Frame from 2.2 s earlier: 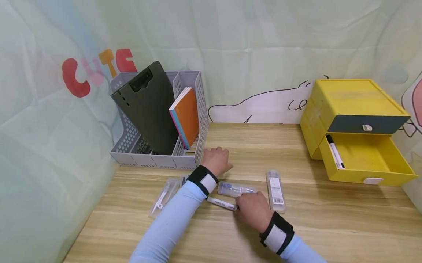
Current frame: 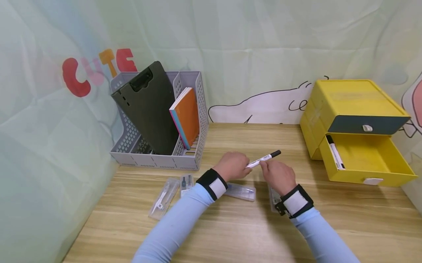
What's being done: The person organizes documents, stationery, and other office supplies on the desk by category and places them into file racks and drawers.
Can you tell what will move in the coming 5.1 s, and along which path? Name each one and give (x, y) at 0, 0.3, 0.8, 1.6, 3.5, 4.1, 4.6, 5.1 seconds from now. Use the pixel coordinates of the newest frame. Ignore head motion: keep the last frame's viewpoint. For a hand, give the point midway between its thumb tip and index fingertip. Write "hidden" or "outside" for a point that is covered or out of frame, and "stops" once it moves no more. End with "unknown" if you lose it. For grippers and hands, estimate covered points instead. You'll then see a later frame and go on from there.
white marker with black cap: (263, 159) (268, 159) (272, 158) (302, 149) hidden (344, 153) (344, 153) hidden
yellow middle drawer with white handle: (367, 161) (367, 161) (367, 161) (367, 161) (367, 161) (367, 161) (367, 158) (362, 148)
left hand: (239, 169) (246, 175) (237, 164) (222, 160) (221, 162) stops
right hand: (255, 168) (256, 167) (265, 170) (295, 162) unknown

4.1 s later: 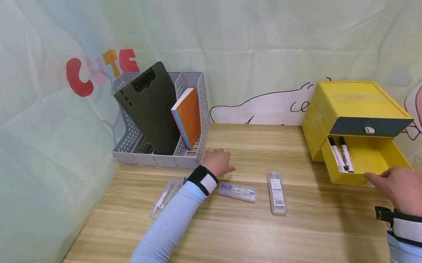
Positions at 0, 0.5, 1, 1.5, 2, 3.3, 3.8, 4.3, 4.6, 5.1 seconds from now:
yellow middle drawer with white handle: (368, 161) (369, 160) (364, 150) (354, 142) (357, 145) stops
yellow bottom drawer with white handle: hidden hidden (333, 157) (333, 157) (345, 156) hidden (354, 179) (354, 175) stops
left hand: (222, 163) (223, 163) (223, 164) (221, 165) (219, 166) (221, 167) (223, 168) (227, 174) (226, 183) (223, 189)

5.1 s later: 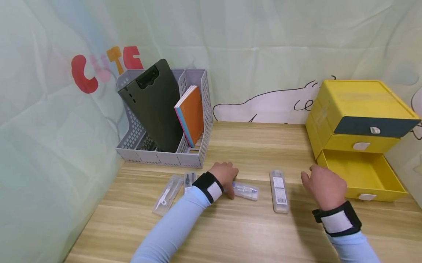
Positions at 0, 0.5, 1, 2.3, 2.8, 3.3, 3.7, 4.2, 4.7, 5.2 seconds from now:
clear case with blue compass: (242, 191) (246, 183) (258, 177) (331, 160) (341, 164) (332, 165) (330, 163) (331, 166) (332, 170) (332, 170)
left hand: (225, 186) (227, 180) (239, 174) (224, 163) (225, 164) stops
right hand: (299, 175) (273, 175) (256, 181) (326, 173) (339, 172) (328, 171) (328, 175) (313, 168) (284, 181) (269, 195)

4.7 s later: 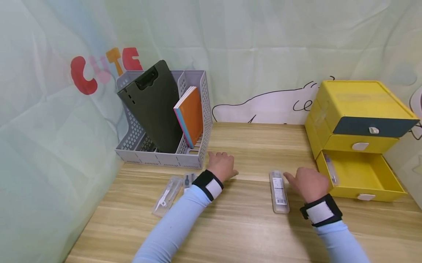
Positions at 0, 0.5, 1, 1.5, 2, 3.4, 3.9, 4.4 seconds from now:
clear case with barcode label: (279, 191) (278, 190) (281, 184) (294, 175) (323, 162) (344, 164) (341, 166) (339, 169)
right hand: (283, 182) (268, 195) (276, 191) (288, 182) (316, 173) (336, 169) unknown

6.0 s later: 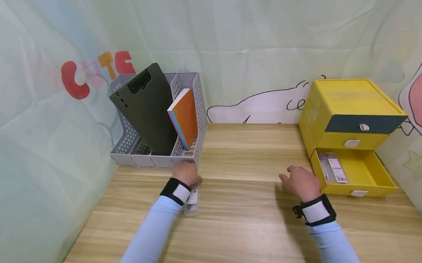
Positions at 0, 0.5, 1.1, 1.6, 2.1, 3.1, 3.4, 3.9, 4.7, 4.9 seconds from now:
clear case with black compass and red-marked label: (193, 197) (223, 190) (238, 186) (250, 177) (253, 175) (333, 164) (345, 164) (348, 166) (351, 169) (352, 169)
left hand: (191, 178) (217, 174) (220, 180) (233, 175) (235, 171) (217, 164) (217, 165) (216, 166) (200, 170) (189, 172)
right hand: (276, 174) (275, 175) (272, 175) (249, 177) (254, 179) (328, 176) (343, 177) (346, 178) (322, 166) (309, 163)

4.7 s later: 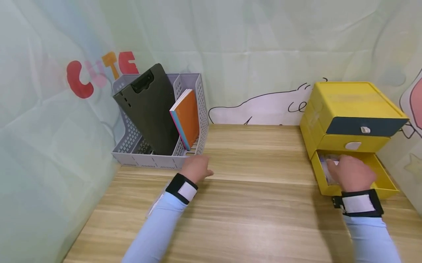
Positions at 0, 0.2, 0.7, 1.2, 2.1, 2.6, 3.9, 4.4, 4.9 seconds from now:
clear case with white compass: (155, 205) (162, 202) (179, 198) (194, 193) (238, 171) (248, 164) (357, 167) (366, 165) (366, 167)
left hand: (201, 170) (190, 172) (167, 179) (194, 173) (226, 155) (227, 153) (218, 160) stops
right hand: (323, 168) (310, 165) (303, 163) (295, 166) (236, 175) (247, 171) (355, 178) (363, 175) (364, 179)

